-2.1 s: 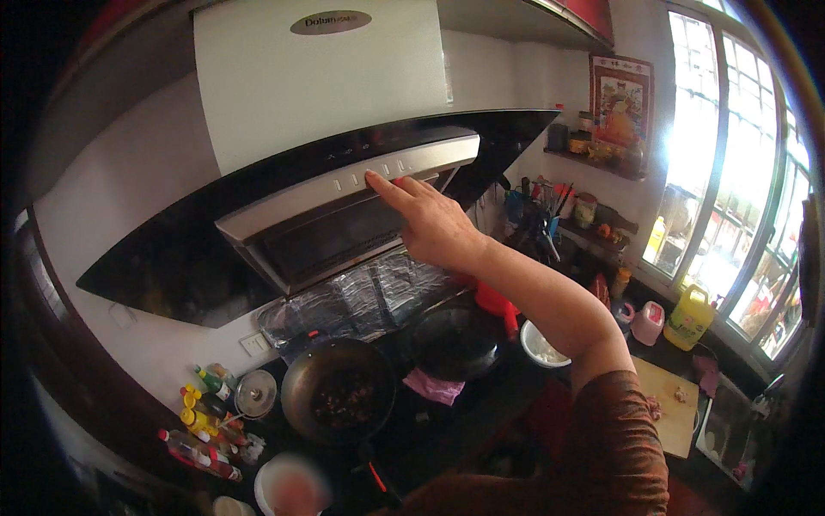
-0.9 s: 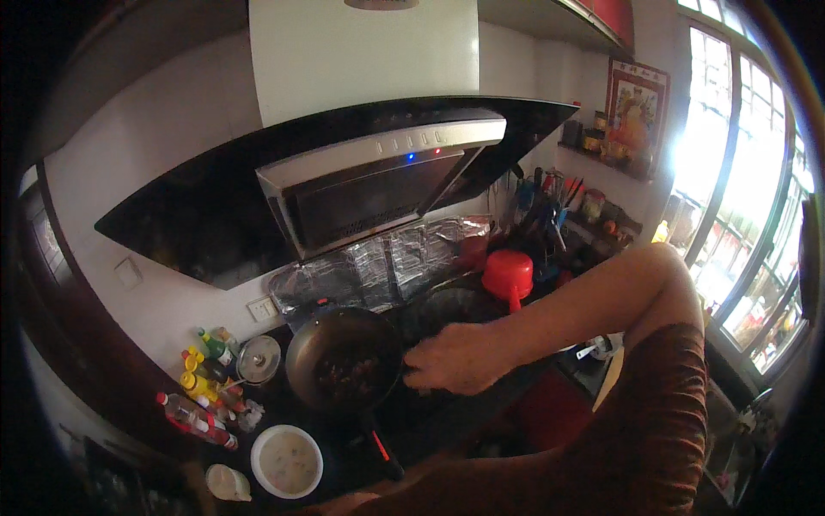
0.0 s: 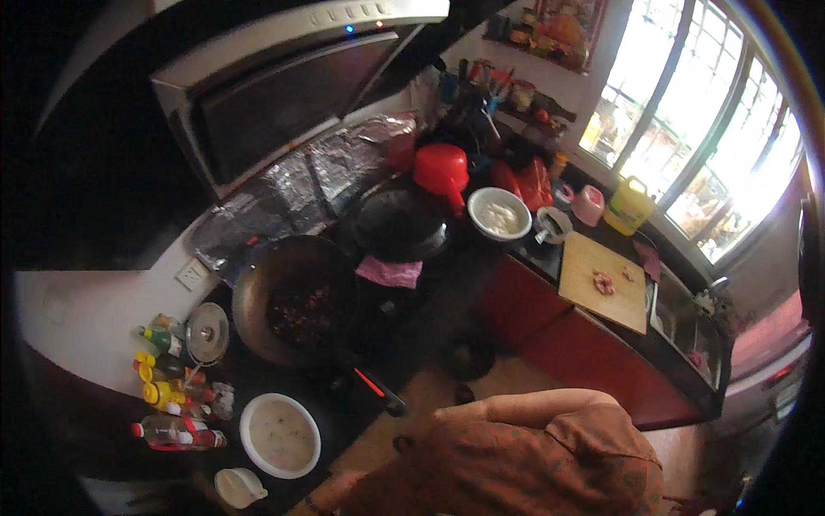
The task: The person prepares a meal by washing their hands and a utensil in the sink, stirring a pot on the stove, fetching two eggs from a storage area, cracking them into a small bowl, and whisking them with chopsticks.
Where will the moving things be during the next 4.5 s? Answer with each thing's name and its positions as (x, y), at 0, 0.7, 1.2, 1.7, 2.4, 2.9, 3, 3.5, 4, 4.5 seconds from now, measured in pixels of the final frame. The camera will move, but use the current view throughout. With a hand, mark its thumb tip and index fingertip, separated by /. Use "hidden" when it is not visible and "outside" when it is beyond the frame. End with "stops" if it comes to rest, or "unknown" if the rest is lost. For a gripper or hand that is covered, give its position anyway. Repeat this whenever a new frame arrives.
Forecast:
left hand: (373, 478)/(376, 474) (419, 460)/(419, 456) (503, 442)/(505, 436) (711, 454)/(718, 452) (723, 465)/(720, 470) unknown
right hand: (440, 442)/(432, 448) (487, 419)/(482, 415) (554, 396)/(543, 395) (565, 385)/(557, 381) (564, 397)/(554, 394) (532, 426)/(522, 422) (519, 442)/(510, 437) (444, 447)/(434, 436) (363, 357)/(368, 350) (353, 373)/(359, 371)

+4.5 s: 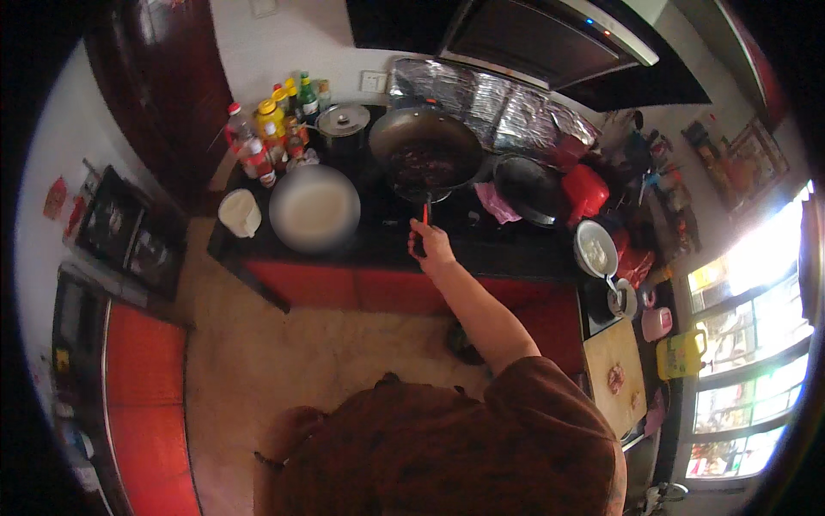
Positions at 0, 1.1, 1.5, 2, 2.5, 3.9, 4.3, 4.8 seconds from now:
dark wok with red-striped handle: (425, 151) (407, 142) stops
left hand: (320, 424)/(320, 418) (306, 428)/(304, 424) (276, 456)/(281, 452) (256, 489)/(263, 489) (255, 480)/(261, 477) (171, 452)/(176, 453) (119, 359)/(123, 358) (119, 230)/(122, 231)
right hand: (412, 219)/(416, 225) (378, 271)/(370, 279) (232, 265)/(233, 267) (203, 342)/(210, 341) (197, 358)/(203, 358) (179, 346)/(183, 350) (161, 279)/(164, 280) (180, 192)/(186, 191)

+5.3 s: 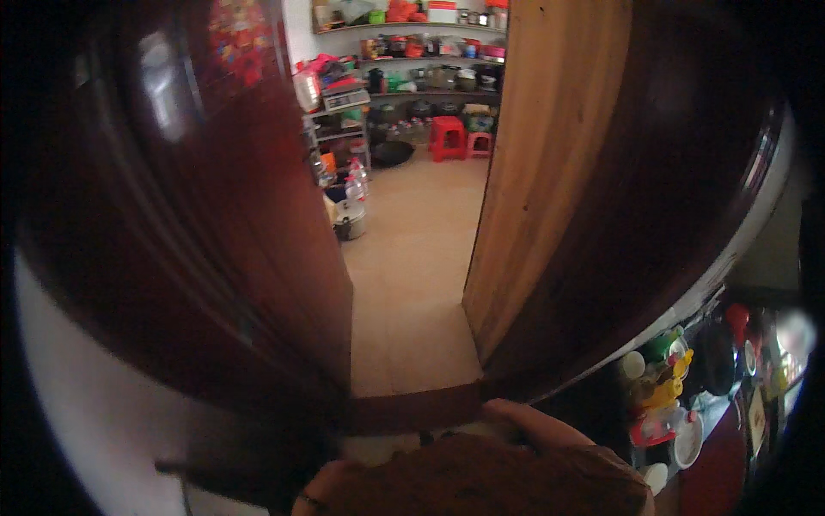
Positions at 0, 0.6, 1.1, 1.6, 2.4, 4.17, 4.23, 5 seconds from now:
left hand: (358, 471)/(363, 469) (376, 313)/(387, 318) (398, 207)/(400, 213) (409, 160)/(418, 162) (432, 115)/(435, 117) (463, 135)/(460, 138) (466, 137)/(466, 141) (460, 146)/(458, 151)
right hand: (483, 420)/(484, 417) (469, 344)/(471, 343) (416, 207)/(410, 212) (443, 141)/(436, 147) (490, 124)/(487, 125) (541, 156)/(541, 158) stops

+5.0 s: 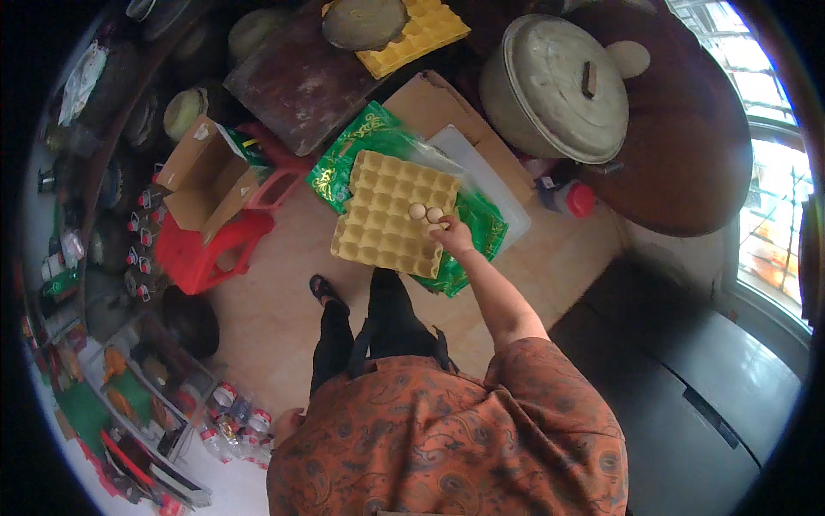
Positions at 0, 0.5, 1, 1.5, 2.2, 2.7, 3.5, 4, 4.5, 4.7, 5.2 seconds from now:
pale egg: (436, 230) (454, 205) hidden hidden hidden hidden outside outside outside outside outside
pale egg: (434, 214) (434, 214) (425, 211) (353, 248) (262, 299) (253, 442) outside outside outside outside outside
left hand: (299, 416)/(300, 411) (298, 411)/(299, 404) (328, 436)/(324, 428) (367, 437)/(364, 432) (409, 459)/(409, 462) (435, 444)/(433, 441) (421, 513)/(418, 510) outside outside outside outside
right hand: (438, 229)/(444, 223) (449, 196)/(446, 197) (422, 213)/(426, 206) (424, 221)/(429, 209) (271, 300)/(266, 297) (258, 441)/(255, 439) outside outside outside outside outside

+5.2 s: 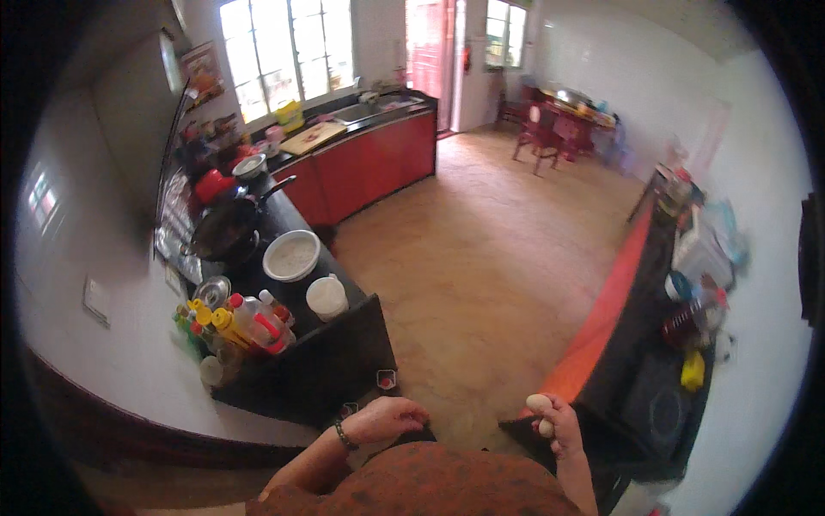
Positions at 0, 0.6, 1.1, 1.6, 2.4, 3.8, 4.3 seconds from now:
pale egg: (545, 427) (548, 286) (479, 194) hidden hidden (293, 152) (291, 145)
pale egg: (539, 404) (536, 271) (465, 190) (377, 167) (332, 150) (278, 167) (282, 157)
left hand: (419, 423)/(423, 414) (456, 253)/(456, 250) (424, 194)/(421, 194) (380, 167)/(372, 163) (337, 148)/(330, 149) (276, 164)/(276, 171) (280, 155)/(279, 161)
right hand: (541, 408)/(540, 397) (541, 271)/(538, 269) (468, 187)/(465, 192) (379, 162)/(377, 171) (333, 144)/(333, 153) (294, 148)/(290, 156) (291, 142)/(287, 149)

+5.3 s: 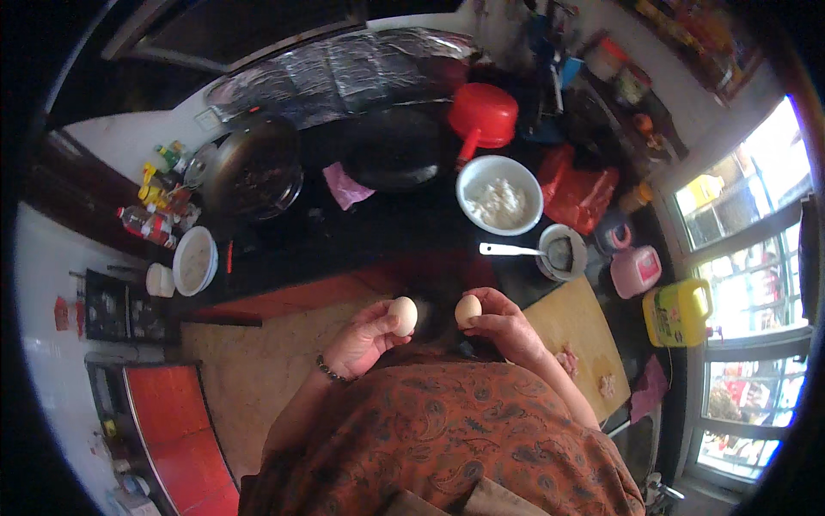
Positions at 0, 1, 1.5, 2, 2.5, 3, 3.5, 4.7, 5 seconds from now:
pale egg: (468, 311) (395, 289) (406, 287) (390, 291) (399, 295) (407, 288) (416, 295) (405, 250) (406, 244)
pale egg: (402, 315) (332, 292) (344, 306) (338, 303) (334, 287) (339, 284) (346, 298) (348, 190) (353, 195)
left hand: (393, 317)/(403, 303) (325, 297)/(333, 279) (339, 313)/(346, 295) (334, 309)/(344, 291) (327, 295)/(334, 278) (333, 290)/(337, 271) (339, 305)/(345, 289) (351, 200)/(346, 182) (354, 203)/(350, 185)
right hand: (475, 320)/(468, 296) (399, 295)/(395, 274) (414, 292)/(402, 273) (395, 296)/(385, 273) (402, 306)/(395, 286) (411, 299)/(405, 277) (421, 303)/(412, 285) (405, 258)/(406, 243) (404, 253)/(409, 237)

